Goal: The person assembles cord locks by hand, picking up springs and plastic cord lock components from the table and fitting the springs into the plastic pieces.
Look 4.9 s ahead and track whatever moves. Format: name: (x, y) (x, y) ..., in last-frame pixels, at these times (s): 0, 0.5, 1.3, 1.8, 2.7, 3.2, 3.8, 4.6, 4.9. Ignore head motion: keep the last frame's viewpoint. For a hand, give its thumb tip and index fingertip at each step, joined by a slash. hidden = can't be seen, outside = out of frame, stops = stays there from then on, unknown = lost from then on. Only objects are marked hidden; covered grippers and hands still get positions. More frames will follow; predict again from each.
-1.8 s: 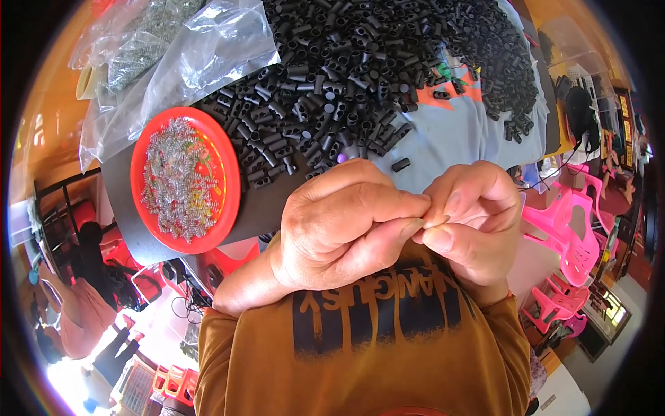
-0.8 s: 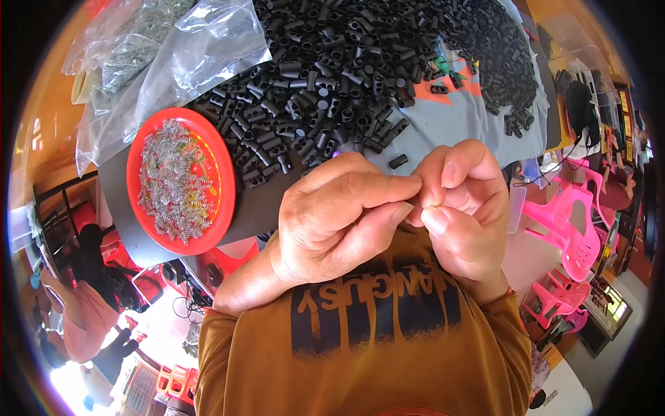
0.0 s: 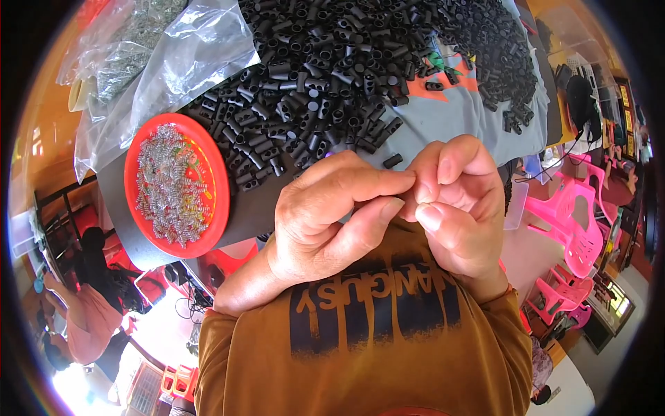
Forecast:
black plastic cord lock barrel: hidden hidden (369, 246) (364, 229) (355, 221) (345, 242) (387, 237) (384, 239) (401, 225)
small metal spring: hidden hidden hidden hidden hidden hidden (374, 247) (376, 240) (399, 224)
left hand: (389, 206)/(406, 182) (384, 225)/(359, 170) (346, 258)/(339, 240) (219, 220)/(207, 210) (196, 180)/(197, 165) (306, 244)/(315, 239) (366, 254)/(373, 241) (367, 245)/(375, 232) (359, 227)/(369, 215)
right hand: (420, 215)/(446, 173) (384, 236)/(379, 196) (368, 262)/(369, 236) (359, 243)/(355, 221) (351, 230)/(350, 211) (351, 254)/(346, 233) (388, 253)/(393, 229) (378, 251)/(383, 232) (393, 235)/(396, 218)

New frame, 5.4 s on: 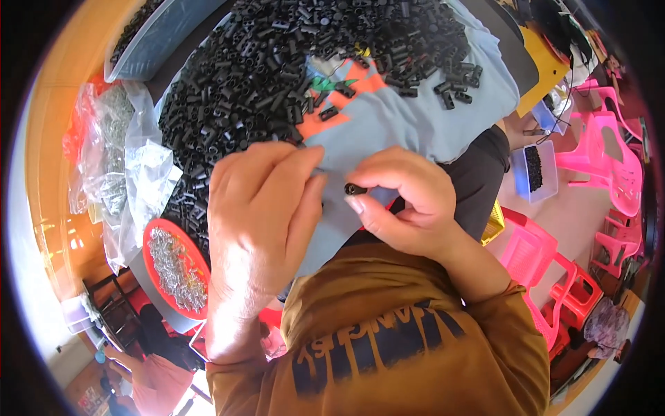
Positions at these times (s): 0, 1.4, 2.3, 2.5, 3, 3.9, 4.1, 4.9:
black plastic cord lock barrel: (355, 189) (337, 241) (307, 266) (310, 269) (320, 277) (307, 292) (308, 294) (300, 237)
small metal spring: (350, 189) (334, 241) hidden hidden hidden hidden hidden hidden
black plastic cord lock plunger: hidden (315, 240) (297, 264) (303, 268) (317, 276) hidden hidden hidden
left hand: (311, 184)/(311, 156) (314, 251)/(311, 223) (300, 271)/(287, 254) (305, 274)/(291, 261) (311, 283)/(309, 267) (331, 290)/(301, 262) (327, 287)/(299, 262) (311, 268)/(259, 230)
right hand: (352, 198)/(356, 181) (337, 255)/(331, 237) (315, 273)/(310, 259) (318, 271)/(315, 260) (327, 285)/(323, 274) (314, 299)/(307, 297) (317, 285)/(305, 290) (309, 257)/(294, 231)

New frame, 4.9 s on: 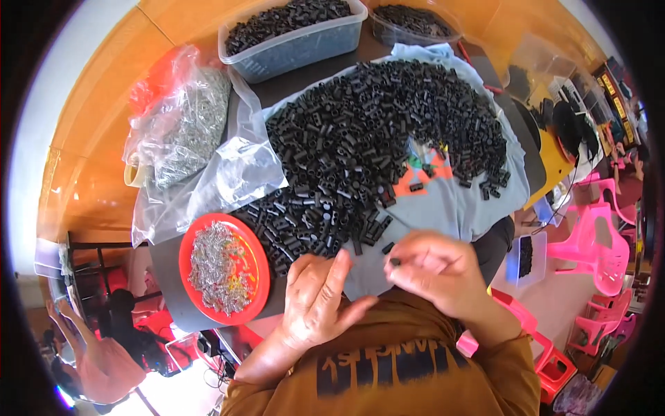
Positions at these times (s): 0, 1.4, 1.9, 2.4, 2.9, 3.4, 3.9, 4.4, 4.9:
black plastic cord lock barrel: (417, 187) (417, 187) (417, 187) (417, 187) (417, 187) (417, 187) (417, 187) (417, 187) (440, 189)
black plastic cord lock plunger: hidden hidden hidden (441, 151) (410, 260) (359, 290) (359, 302) (303, 332) hidden
left hand: (366, 295)/(350, 252) (384, 253)/(397, 234) (431, 157)/(438, 151) (439, 160)/(436, 154) (401, 263)/(409, 253) (356, 298)/(356, 281) (355, 306)/(368, 293) (295, 330)/(310, 333) (232, 308)/(230, 292)
right hand: (399, 276)/(390, 256) (514, 224)/(507, 219) (507, 220)/(497, 219) (495, 219)/(488, 221) (497, 211)/(487, 214) (498, 213)/(491, 204) (521, 210)/(525, 200) (433, 181)/(426, 170) (450, 196)/(456, 183)

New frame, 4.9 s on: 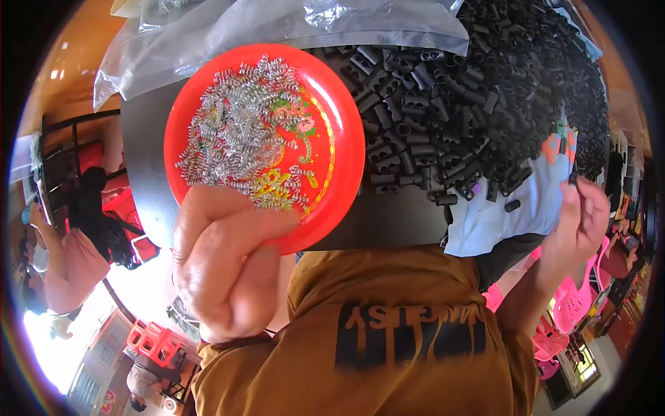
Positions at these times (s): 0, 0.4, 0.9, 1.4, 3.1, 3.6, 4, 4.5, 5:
black plastic cord lock barrel: (574, 180) (530, 228) (425, 238) hidden (425, 242) (448, 233) (436, 243) (425, 241) (430, 243)
small metal spring: hidden hidden hidden (395, 257) (412, 255) (411, 255) (418, 239) (413, 243) (427, 242)
left hand: (269, 232)/(281, 207) (297, 182)/(305, 160) (310, 194)/(320, 183) (380, 260)/(390, 249) (400, 263)/(408, 244) (404, 261)/(408, 243) (408, 242)/(418, 230) (407, 245)/(416, 226) (374, 246)/(409, 216)
right hand: (569, 187)/(580, 181) (516, 251)/(532, 221) (431, 250)/(432, 237) (412, 261)/(397, 236) (406, 251)/(439, 236) (477, 210)/(448, 208) (473, 223)/(441, 219) (425, 261)/(430, 226) (421, 257)/(437, 236)

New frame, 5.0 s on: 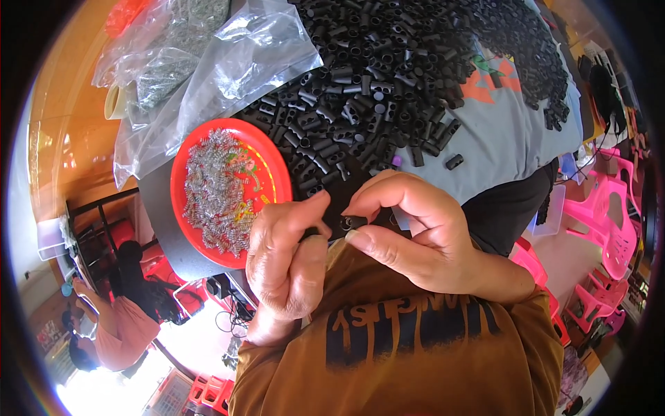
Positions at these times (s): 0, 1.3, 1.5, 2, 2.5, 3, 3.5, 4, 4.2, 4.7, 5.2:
black plastic cord lock barrel: (353, 223) (362, 215) (355, 219) (353, 227) (354, 245) (358, 259) (360, 242) (358, 239) (358, 243) (358, 257) (356, 260)
black plastic cord lock plunger: (310, 233) (341, 226) (329, 222) (342, 226) (347, 247) (351, 245) (354, 243) (341, 238) (345, 241) hidden hidden
left hand: (314, 239)/(322, 205) (342, 239)/(329, 217) (325, 233)/(314, 214) (335, 232)/(327, 213) (334, 243)/(336, 226) (347, 272)/(353, 251) (343, 250)/(349, 230) (343, 249)/(335, 216) (345, 247)/(335, 221) (371, 265)/(360, 236) (382, 259)/(358, 229)
right hand: (349, 237)/(352, 214) (362, 230)/(360, 208) (360, 229)/(352, 216) (360, 244)/(352, 226) (359, 258)/(355, 242) (368, 262)/(346, 261) (363, 249)/(364, 234) (369, 251)/(362, 235) (363, 250)/(362, 239) (371, 263)/(362, 258) (368, 271)/(356, 268)

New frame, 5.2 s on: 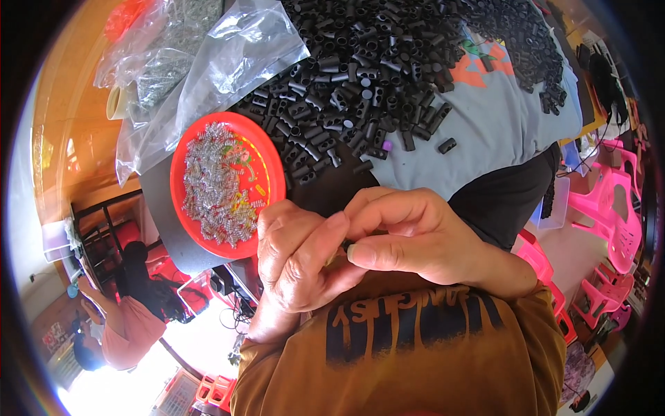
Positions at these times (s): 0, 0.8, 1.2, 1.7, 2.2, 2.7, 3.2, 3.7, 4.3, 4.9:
black plastic cord lock barrel: (347, 245) (358, 249) (384, 200) hidden hidden hidden hidden hidden hidden hidden
left hand: (375, 246)/(346, 213) (380, 248)/(341, 214) (389, 238)/(339, 171) (380, 215)/(378, 186) (382, 209)/(386, 191) (362, 199)/(366, 177) (364, 197)/(370, 176) (367, 196)/(376, 175) (360, 200)/(366, 179) (366, 195)/(377, 176)
right hand: (358, 257)/(347, 254) (370, 238)/(355, 252) (396, 211)/(380, 200) unknown

